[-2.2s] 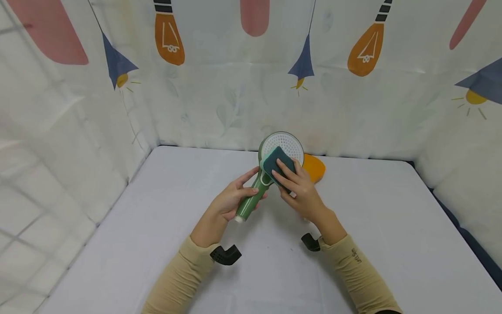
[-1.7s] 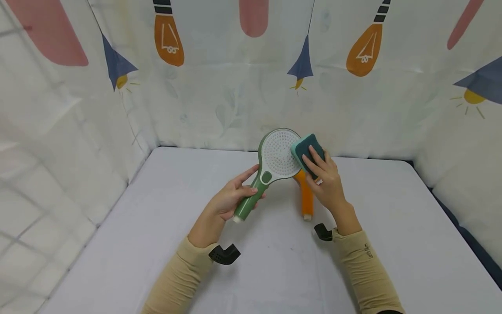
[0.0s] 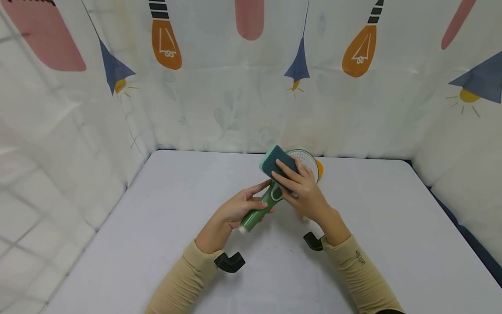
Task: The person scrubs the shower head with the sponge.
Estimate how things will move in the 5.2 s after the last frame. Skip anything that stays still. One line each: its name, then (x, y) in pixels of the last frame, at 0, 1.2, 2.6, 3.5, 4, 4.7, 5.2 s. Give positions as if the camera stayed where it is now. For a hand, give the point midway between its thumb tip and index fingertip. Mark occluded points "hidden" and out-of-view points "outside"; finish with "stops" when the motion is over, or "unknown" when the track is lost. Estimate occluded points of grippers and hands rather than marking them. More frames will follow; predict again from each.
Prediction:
green shower head: (282, 187) (268, 171) (273, 176) (281, 187) (279, 183) (283, 186) (279, 182)
teal sponge: (279, 166) (284, 166) (291, 162) (278, 166) (317, 154) (292, 160) (307, 156)
left hand: (262, 194) (248, 180) (254, 184) (262, 193) (260, 191) (262, 193) (259, 191)
right hand: (271, 182) (272, 177) (280, 173) (269, 181) (304, 160) (281, 173) (294, 165)

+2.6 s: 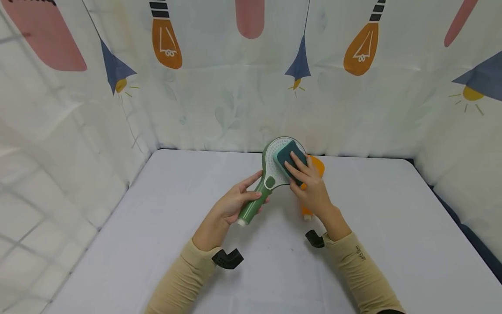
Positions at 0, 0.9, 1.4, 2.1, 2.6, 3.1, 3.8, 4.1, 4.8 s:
green shower head: (274, 175) (282, 186) (280, 182) (284, 185) (280, 182) (273, 176) (270, 172) (268, 171) (257, 169)
teal sponge: (292, 161) (279, 165) (318, 153) (293, 160) (308, 155) (280, 168) (305, 158) (290, 164) (306, 156)
left hand: (255, 183) (263, 192) (261, 190) (263, 192) (260, 190) (253, 184) (251, 181) (248, 179) (249, 183)
right hand: (281, 172) (270, 181) (306, 159) (282, 172) (295, 165) (271, 183) (294, 168) (281, 176) (295, 165)

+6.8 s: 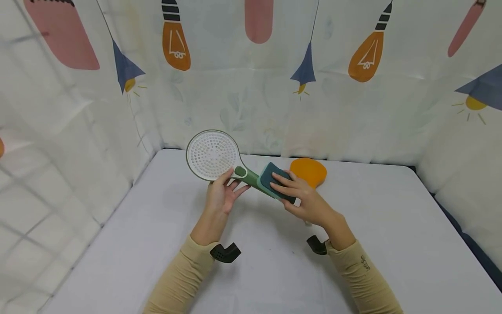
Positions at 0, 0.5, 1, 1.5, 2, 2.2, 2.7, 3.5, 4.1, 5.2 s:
green shower head: (231, 167) (246, 176) (231, 166) (246, 172) (237, 171) (247, 174) (246, 175) (242, 172) (246, 173) (253, 177)
left hand: (223, 166) (238, 174) (222, 165) (238, 172) (229, 172) (239, 174) (238, 174) (234, 172) (239, 174) (244, 177)

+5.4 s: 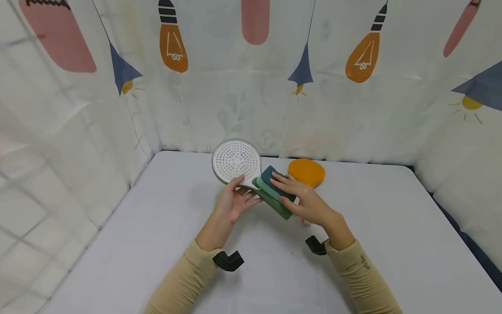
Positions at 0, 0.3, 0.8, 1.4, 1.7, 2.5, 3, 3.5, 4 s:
green shower head: (250, 178) (243, 173) (255, 177) (242, 172) (241, 170) (244, 173) (252, 176) (242, 174) (247, 178)
teal sponge: (276, 185) (282, 189) (281, 183) (291, 193) (290, 191) (287, 188) (279, 185) (279, 190) (277, 190)
left hand: (237, 176) (228, 174) (241, 178) (228, 172) (227, 170) (229, 172) (239, 174) (226, 172) (232, 175)
right hand: (268, 192) (275, 195) (273, 187) (285, 194) (282, 193) (278, 193) (271, 190) (270, 204) (268, 203)

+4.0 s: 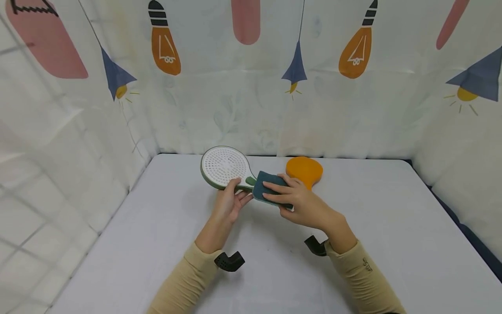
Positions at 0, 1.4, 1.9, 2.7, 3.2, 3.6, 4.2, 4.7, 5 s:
green shower head: (243, 178) (218, 165) (226, 163) (229, 164) (226, 168) (228, 169) (243, 175) (228, 169) (242, 173)
teal sponge: (273, 189) (275, 187) (276, 185) (275, 184) (271, 183) (270, 184) (263, 184) (271, 190) (271, 182)
left hand: (228, 175) (205, 161) (203, 160) (217, 166) (216, 167) (211, 166) (234, 175) (211, 165) (226, 169)
right hand: (264, 203) (269, 194) (271, 192) (270, 193) (266, 197) (263, 198) (255, 201) (266, 205) (265, 195)

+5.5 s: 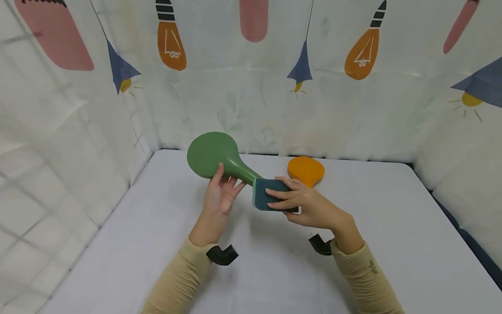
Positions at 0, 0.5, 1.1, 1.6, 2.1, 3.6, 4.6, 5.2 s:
green shower head: (231, 165) (239, 166) (238, 169) (245, 175) (231, 166) (249, 174) (235, 167) (230, 168)
teal sponge: (274, 194) (277, 181) (281, 195) (267, 191) (276, 193) (271, 187) (262, 190) (269, 184)
left hand: (213, 161) (225, 164) (221, 165) (233, 173) (212, 162) (232, 167) (227, 169) (224, 173)
right hand: (270, 210) (271, 193) (274, 211) (259, 209) (272, 208) (266, 203) (255, 207) (262, 197)

